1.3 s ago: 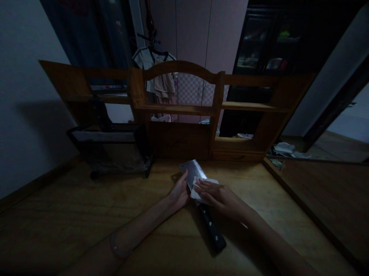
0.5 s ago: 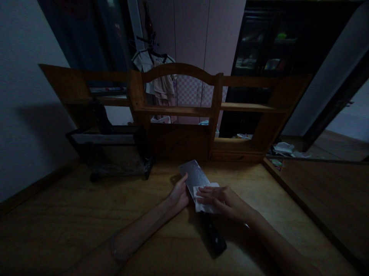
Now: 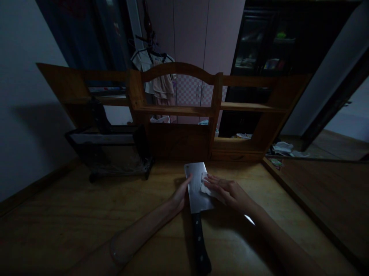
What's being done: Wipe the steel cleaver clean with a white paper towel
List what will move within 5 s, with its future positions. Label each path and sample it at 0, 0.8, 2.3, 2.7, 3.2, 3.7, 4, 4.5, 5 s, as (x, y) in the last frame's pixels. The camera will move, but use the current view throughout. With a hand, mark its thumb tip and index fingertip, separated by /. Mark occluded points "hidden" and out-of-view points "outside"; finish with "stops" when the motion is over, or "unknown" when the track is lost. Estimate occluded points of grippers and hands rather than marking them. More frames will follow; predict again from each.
steel cleaver with black handle: (198, 204) (199, 208) (202, 213) (203, 208) (201, 205) (200, 210) stops
white paper towel: (208, 187) (208, 182) (201, 174) (204, 178) (206, 189) (206, 178) (204, 174) (197, 184) (201, 177)
left hand: (194, 175)/(204, 179) (204, 186)/(206, 188) (208, 202)/(212, 196) (205, 189)/(208, 188) (198, 176)/(206, 181) (197, 175)/(207, 184) (197, 174)/(208, 181) (195, 174)/(207, 177) (196, 173)/(208, 178)
right hand: (216, 190)/(205, 182) (215, 187)/(205, 177) (206, 183)/(202, 169) (209, 186)/(204, 173) (212, 182)/(213, 198) (213, 182)/(205, 173) (209, 186)/(205, 170) (204, 196)/(196, 179) (208, 188)/(200, 174)

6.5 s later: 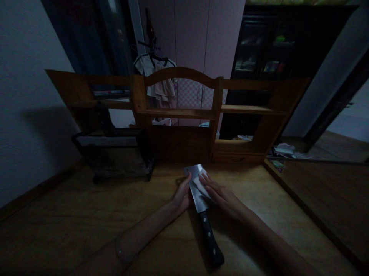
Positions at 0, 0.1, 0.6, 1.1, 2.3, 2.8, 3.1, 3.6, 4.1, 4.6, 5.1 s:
steel cleaver with black handle: (201, 204) (201, 204) (201, 204) (196, 209) (194, 216) (196, 214) (198, 213) (200, 210) stops
white paper towel: (202, 186) (202, 185) (202, 184) (206, 177) (203, 183) (201, 181) (209, 175) (196, 186) (211, 179) (196, 185) (207, 179)
right hand: (208, 190)/(200, 178) (208, 190)/(201, 178) (211, 187)/(203, 176) (212, 185)/(205, 173) (204, 198)/(197, 179) (204, 194)/(197, 177) (211, 185)/(207, 171) (202, 200)/(195, 181) (211, 188)/(207, 174) (203, 200)/(195, 184) (206, 195)/(203, 178)

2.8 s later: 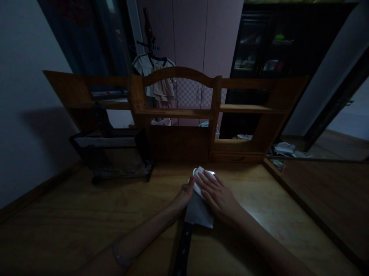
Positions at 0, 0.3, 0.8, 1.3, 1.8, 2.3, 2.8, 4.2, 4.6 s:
steel cleaver with black handle: (196, 214) (197, 213) (200, 211) (202, 210) (200, 211) (201, 209) (202, 206) stops
white paper towel: (200, 181) (208, 175) (195, 186) (210, 179) (196, 185) (206, 179) (201, 182) (207, 184) (219, 176)
right hand: (203, 194)/(196, 177) (211, 185)/(206, 170) (201, 200)/(194, 181) (210, 188)/(207, 174) (202, 200)/(194, 184) (206, 195)/(202, 178) (205, 199)/(197, 182) (210, 186)/(206, 184) (224, 174)/(221, 170)

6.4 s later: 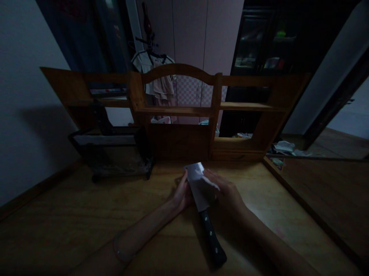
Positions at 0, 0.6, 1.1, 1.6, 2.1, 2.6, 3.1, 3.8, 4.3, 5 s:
white paper towel: (206, 182) (196, 193) (202, 192) (197, 193) (195, 187) (198, 191) (200, 190) (212, 204) (198, 207) (217, 199)
right hand: (211, 186)/(203, 174) (198, 209)/(191, 185) (220, 182)/(208, 170) (206, 199)/(194, 186) (202, 199)/(192, 183) (205, 198)/(194, 184) (205, 198)/(195, 183) (214, 196)/(203, 199) (205, 204)/(189, 200) (223, 188)/(211, 200)

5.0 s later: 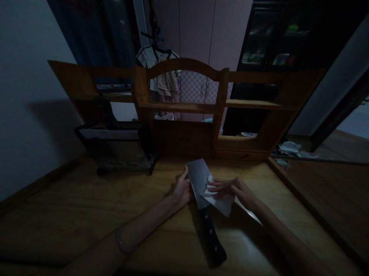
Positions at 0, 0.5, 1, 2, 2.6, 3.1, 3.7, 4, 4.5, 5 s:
white paper towel: (219, 197) (204, 179) (219, 194) (212, 197) (206, 174) (207, 179) (212, 184) (212, 174) (208, 173) (210, 178)
left hand: (190, 168)/(207, 176) (189, 168)/(206, 176) (189, 167)/(205, 174) (189, 167)/(205, 174) (208, 184)/(210, 181) (210, 192)/(210, 182) (209, 193)/(209, 183) (209, 198)/(209, 188) (209, 194)/(210, 184) (210, 197)/(211, 188)
right hand: (226, 186)/(214, 198) (215, 187)/(205, 174) (223, 187)/(211, 188) (218, 195)/(206, 198) (214, 183)/(206, 171) (214, 184)/(206, 173) (219, 182)/(208, 177) (220, 179)/(210, 170) (214, 184)/(207, 169) (217, 182)/(208, 171)

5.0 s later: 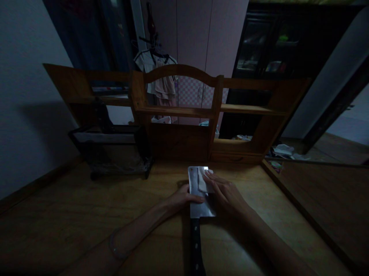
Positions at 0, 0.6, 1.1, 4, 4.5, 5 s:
steel cleaver with black handle: (198, 209) (198, 213) (197, 208) (196, 204) stops
white paper towel: (205, 181) (204, 173) (202, 181) (204, 194) stops
left hand: (205, 201)/(207, 191) (205, 205)/(208, 192) (204, 199)/(206, 188) (195, 196)/(201, 188) stops

